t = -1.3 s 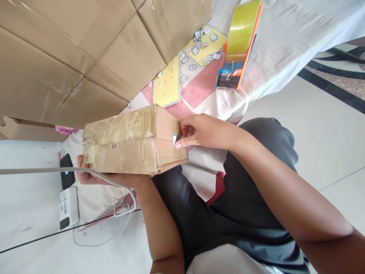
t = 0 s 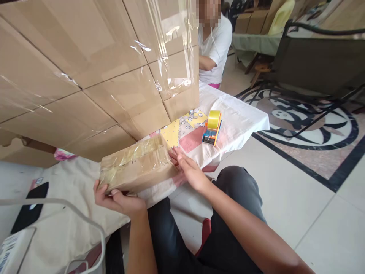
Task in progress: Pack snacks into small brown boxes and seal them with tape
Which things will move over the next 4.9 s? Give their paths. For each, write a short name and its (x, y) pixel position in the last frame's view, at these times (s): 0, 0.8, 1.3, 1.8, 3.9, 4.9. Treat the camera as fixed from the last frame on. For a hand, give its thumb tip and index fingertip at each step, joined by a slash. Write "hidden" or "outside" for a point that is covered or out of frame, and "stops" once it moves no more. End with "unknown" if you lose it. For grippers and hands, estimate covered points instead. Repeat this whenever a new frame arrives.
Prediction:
taped brown cardboard box: (139, 165) (123, 183) (332, 34) (236, 86) (192, 71) hidden
right hand: (179, 152)/(172, 148) (153, 209)/(163, 166) (263, 119)/(288, 95) (232, 111)/(241, 99) (193, 82)/(194, 80) (20, 146)/(19, 133)

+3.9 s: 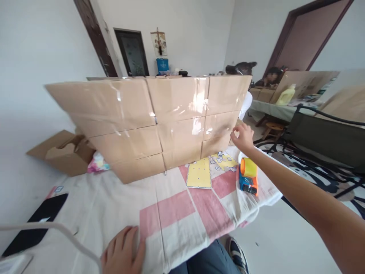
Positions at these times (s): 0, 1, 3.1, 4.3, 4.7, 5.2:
brown cardboard box with notched flaps: hidden (112, 140) (125, 187) (115, 209) (121, 211) (103, 222)
pink and white snack packet: (99, 164) (99, 164) hidden (99, 215) (98, 211) (112, 205)
left hand: (138, 240)/(137, 229) (147, 236)/(144, 227) unknown
right hand: (232, 133)/(233, 132) (70, 152)/(75, 141) (161, 159)/(153, 160) (146, 169)/(137, 179) (136, 184)/(132, 181) (129, 185)/(124, 179)

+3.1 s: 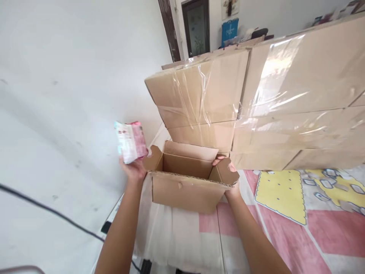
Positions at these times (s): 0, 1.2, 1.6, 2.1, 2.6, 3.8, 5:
brown cardboard box with notched flaps: (190, 179) (187, 207) (195, 218) (179, 214) (239, 249) (260, 244) (259, 258)
pink and white snack packet: hidden (167, 185) (166, 182) (174, 179) hidden hidden hidden
right hand: (230, 163)/(218, 159) (216, 173)/(205, 180) (207, 190)/(201, 182) (199, 186)/(194, 177) (274, 200)/(264, 187) outside outside

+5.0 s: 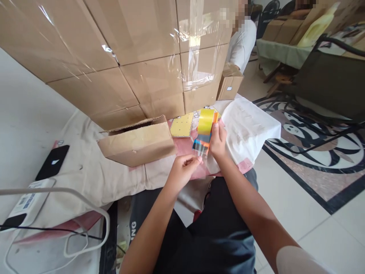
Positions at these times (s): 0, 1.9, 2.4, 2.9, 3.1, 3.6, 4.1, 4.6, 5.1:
orange and blue tape dispenser with yellow roll: (205, 131) (191, 160) (195, 160) (180, 165) (173, 168) (195, 155) (188, 153) (193, 161) (191, 175)
strip of clear tape: hidden hidden hidden hidden hidden (190, 196) (188, 195) (189, 204) (186, 211)
left hand: (202, 156)/(199, 166) (186, 185)/(181, 199) (190, 187)/(182, 200) (171, 201)/(169, 201) (172, 211)/(171, 208) (185, 202)/(186, 201) (185, 206)/(186, 210) (185, 211)/(186, 213) (179, 204)/(179, 211)
right hand: (216, 122)/(208, 131) (210, 137)/(204, 146) (214, 140)/(210, 147) unknown

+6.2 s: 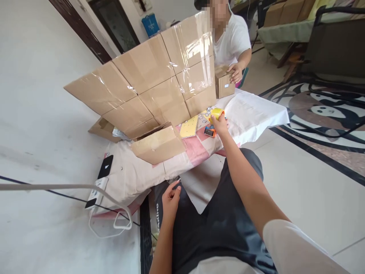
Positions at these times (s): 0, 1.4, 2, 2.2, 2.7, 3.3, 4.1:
orange and blue tape dispenser with yellow roll: (214, 122) (206, 119) (206, 119) (206, 119) (206, 119) (206, 119) (226, 104)
strip of clear tape: (177, 181) (156, 141) (146, 133) (149, 131) (152, 132) stops
left hand: (180, 187)/(180, 181) (141, 150)/(141, 147) (158, 146)/(153, 134) (157, 145)/(151, 133) (167, 143)/(165, 131) (168, 144)/(170, 134) (169, 143)/(169, 130)
right hand: (211, 116)/(215, 117) (177, 136)/(175, 136) (159, 126)/(164, 127) (163, 126)/(168, 126) (166, 125)/(172, 117) (220, 95)/(219, 97) (243, 93)/(240, 100)

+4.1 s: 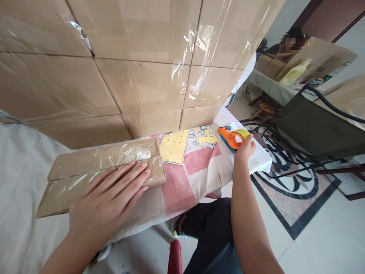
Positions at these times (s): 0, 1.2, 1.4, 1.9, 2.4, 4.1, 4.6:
brown cardboard box with notched flaps: (103, 175) (103, 175) (103, 175) (103, 175) (104, 176) (125, 167) hidden
small blue-edged white label: hidden hidden hidden (210, 142) hidden (165, 170) (162, 168)
strip of clear tape: (107, 165) (107, 165) (107, 165) (107, 165) (107, 165) (124, 158) hidden
left hand: (141, 187)/(152, 169) (141, 185)/(150, 170) (141, 185)/(150, 171) (141, 185)/(149, 171) (142, 187)/(149, 171) (135, 187)/(133, 181) unknown
right hand: (255, 135)/(242, 136) (214, 141)/(209, 139) (209, 140)/(205, 135) (204, 141)/(201, 139) (191, 146)/(185, 142) (170, 174)/(162, 170) (164, 190)/(159, 165)

